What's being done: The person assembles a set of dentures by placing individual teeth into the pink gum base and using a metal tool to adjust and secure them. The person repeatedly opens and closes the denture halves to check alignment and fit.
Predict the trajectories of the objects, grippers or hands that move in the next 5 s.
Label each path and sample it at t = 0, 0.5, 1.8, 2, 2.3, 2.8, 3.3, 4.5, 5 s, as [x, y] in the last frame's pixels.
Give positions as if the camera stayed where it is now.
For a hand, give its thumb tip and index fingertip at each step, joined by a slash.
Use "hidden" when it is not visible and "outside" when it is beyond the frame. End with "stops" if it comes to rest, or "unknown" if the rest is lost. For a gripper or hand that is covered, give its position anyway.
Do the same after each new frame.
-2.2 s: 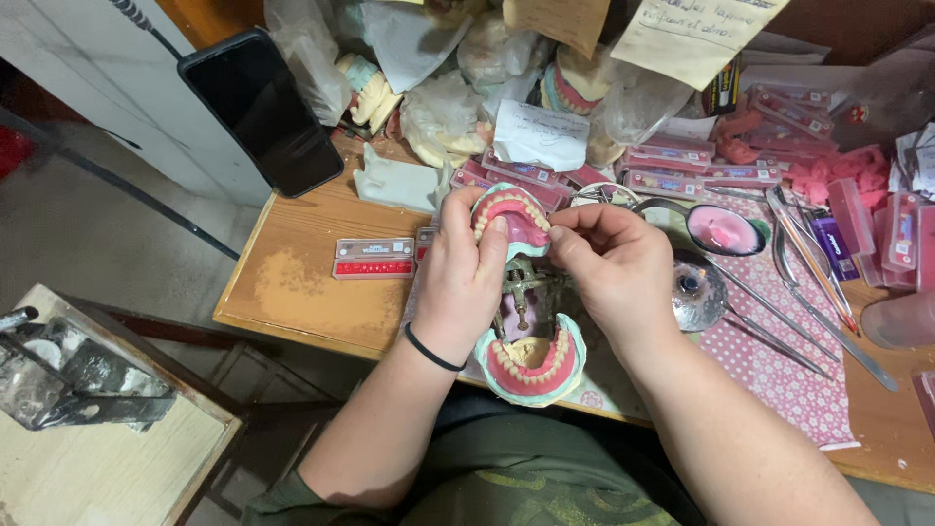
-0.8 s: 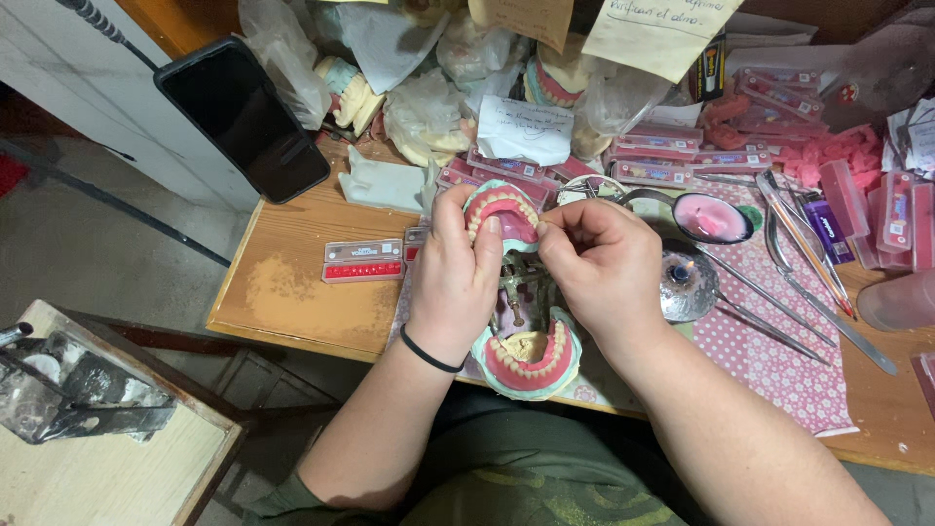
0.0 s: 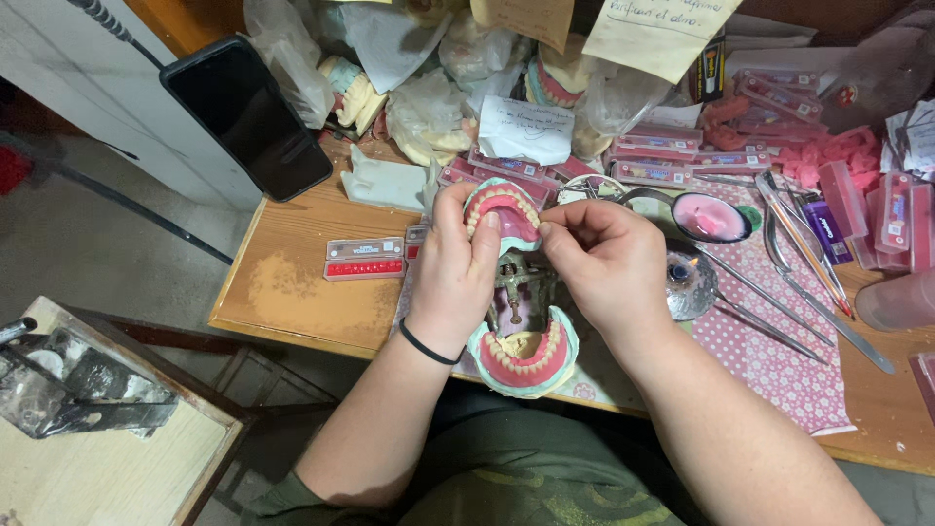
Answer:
denture set on hinged articulator: [514, 286] [516, 286] [569, 320] [575, 324] [585, 327] [583, 316] [576, 318] [564, 313] [566, 312]
slim metal wax tool: [761, 292] [761, 292] [761, 292] [761, 292] [761, 292] [761, 292] [761, 292] [882, 333] [728, 349]
small artificial molar tooth: [539, 228] [539, 227] hidden hidden hidden hidden [608, 298] [596, 300] [596, 301]
left hand: [485, 214]/[476, 189] [486, 215]/[477, 189] [549, 297]/[574, 266] [552, 307]/[585, 282] [536, 406]/[595, 284] [583, 373]/[588, 270] [565, 369]/[565, 272] [551, 363]/[560, 261] [557, 363]/[561, 259]
right hand: [545, 229]/[540, 222] [547, 230]/[544, 219] [581, 397]/[669, 262] [583, 399]/[672, 268] [592, 400]/[678, 279] [590, 393]/[656, 303] [768, 296]/[799, 315] [782, 323]/[794, 317] [667, 338]/[674, 330]

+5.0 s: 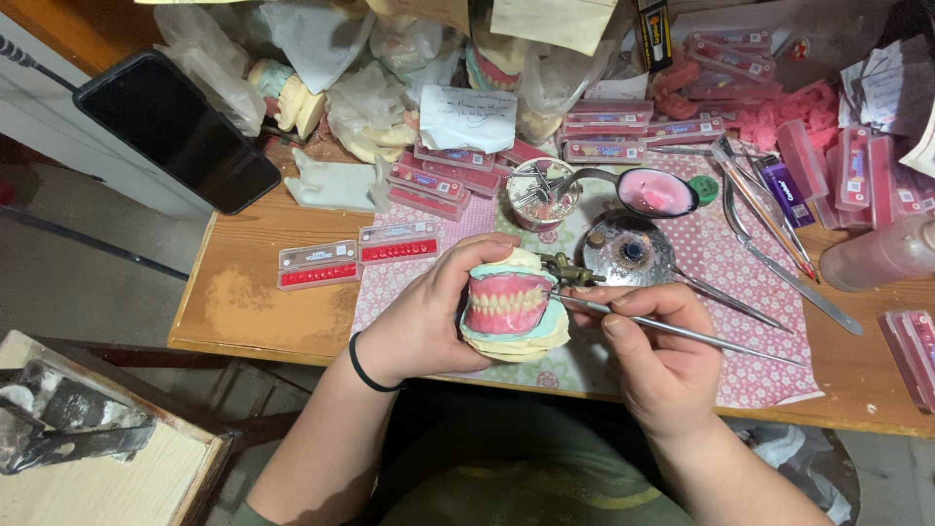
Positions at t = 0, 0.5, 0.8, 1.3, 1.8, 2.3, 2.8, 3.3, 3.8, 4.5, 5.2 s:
slim metal wax tool: [675, 329] [667, 329] [667, 330] [665, 332] [665, 332] [667, 327] [677, 297] [659, 275] [668, 313] [683, 295] [654, 277]
right hand: [614, 323]/[622, 313] [610, 321]/[618, 313] [610, 321]/[617, 314] [611, 323]/[617, 313] [609, 321]/[617, 314] [611, 321]/[618, 312] [615, 308]/[630, 303] [588, 301]/[606, 303] [596, 316]/[609, 318] [625, 300]/[642, 291] [603, 286]/[617, 282]

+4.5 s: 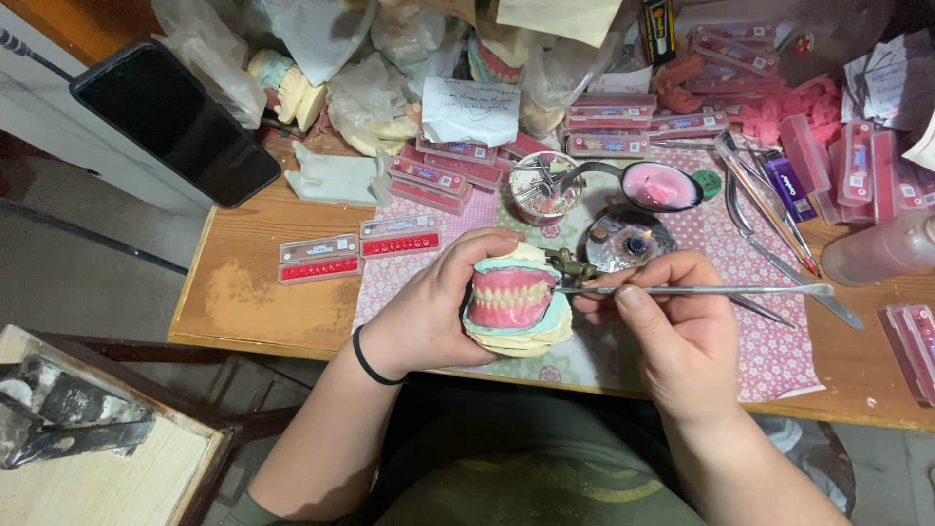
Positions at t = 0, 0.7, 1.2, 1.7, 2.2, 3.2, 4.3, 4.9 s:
slim metal wax tool: [692, 289] [664, 271] [663, 270] [660, 270] [660, 271] [675, 297] [789, 229] [747, 269]
right hand: [628, 295]/[645, 286] [606, 281]/[619, 277] [608, 279]/[618, 277] [608, 279]/[617, 277] [608, 279]/[617, 279] [620, 296]/[640, 289] [791, 256]/[789, 249] [674, 278]/[674, 280]

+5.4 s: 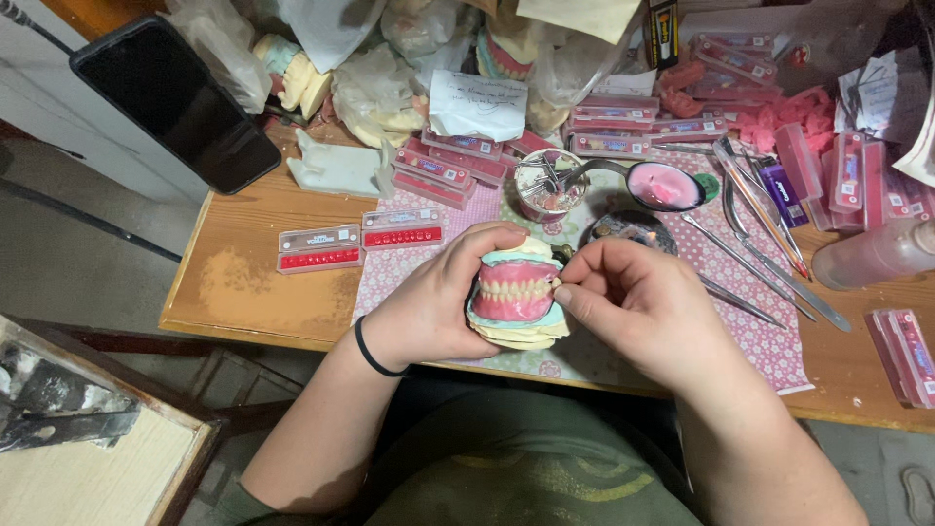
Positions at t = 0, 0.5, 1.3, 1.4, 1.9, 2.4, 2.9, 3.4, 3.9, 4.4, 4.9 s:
small artificial molar tooth: [555, 282] [554, 287] [593, 277] [602, 281] [604, 291] [624, 300] [644, 309] [664, 317] stops
left hand: [513, 343]/[516, 239] [515, 345]/[516, 239] [514, 347]/[516, 240] [516, 346]/[515, 239] [518, 347]/[515, 239] [507, 383]/[515, 242] [516, 293]/[532, 249] [529, 276]/[557, 239] [563, 209]/[578, 215] [557, 210]/[575, 213] [555, 211]/[573, 215]
right hand: [558, 294]/[567, 293] [566, 301]/[568, 298] [598, 288]/[606, 295] [614, 290]/[621, 296] [603, 305]/[611, 292] [653, 320]/[655, 304] [557, 350]/[608, 317] [546, 368]/[573, 306] [561, 341]/[555, 318] [544, 343]/[530, 325] [545, 341]/[530, 327]

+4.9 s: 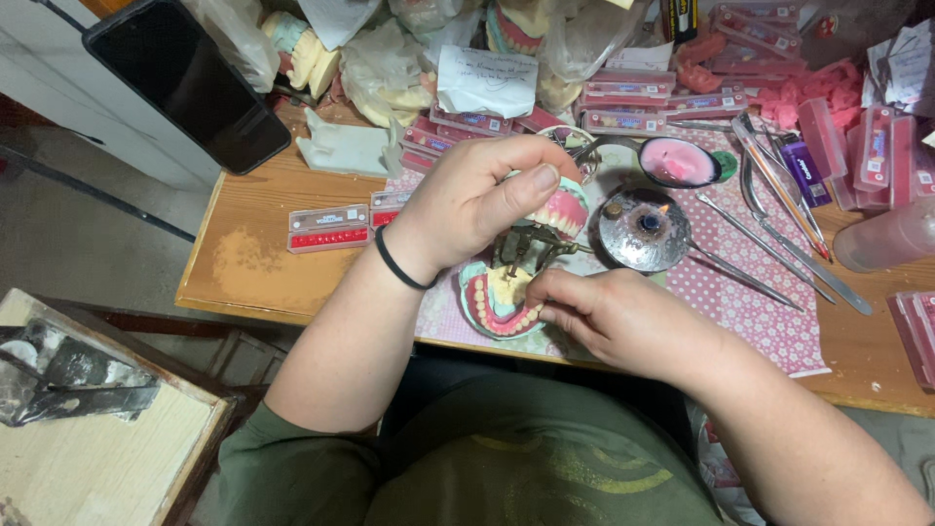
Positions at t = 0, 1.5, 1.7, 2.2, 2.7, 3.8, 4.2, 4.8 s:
right hand: [548, 317]/[533, 303] [562, 330]/[536, 305] [548, 314]/[534, 291] [544, 309]/[533, 311] [544, 310]/[535, 306] [557, 318]/[537, 301] [546, 314]/[532, 300] [548, 316]/[533, 301]

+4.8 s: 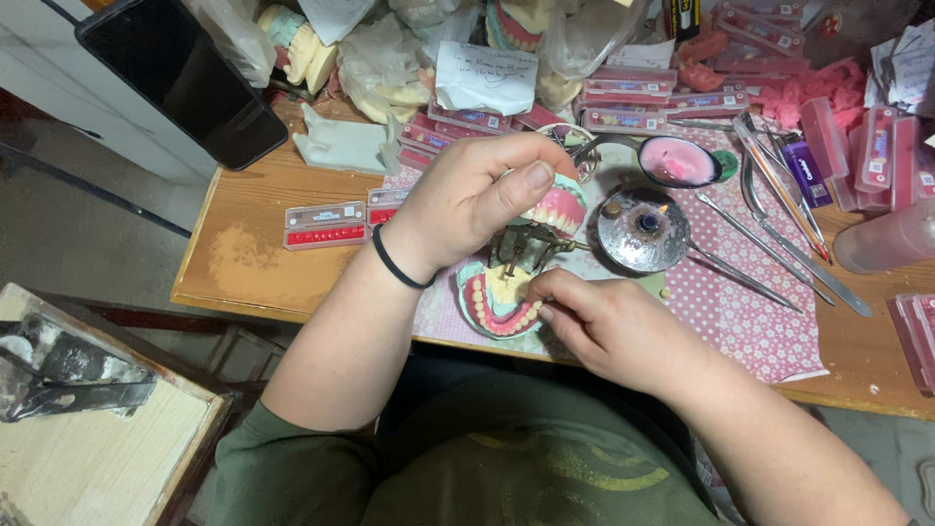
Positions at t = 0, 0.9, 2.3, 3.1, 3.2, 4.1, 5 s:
small artificial molar tooth: [665, 292] [715, 277] [541, 184] [501, 175] [502, 176] [516, 170] [508, 175]
left hand: [549, 171]/[571, 182] [540, 239]/[551, 157] [499, 186]/[488, 157] [501, 190]/[487, 157] stops
right hand: [546, 315]/[531, 301] [715, 285]/[712, 282] [564, 192]/[553, 178] [529, 185]/[524, 141] [531, 183]/[525, 141] [539, 178]/[541, 138] [535, 182]/[536, 177]

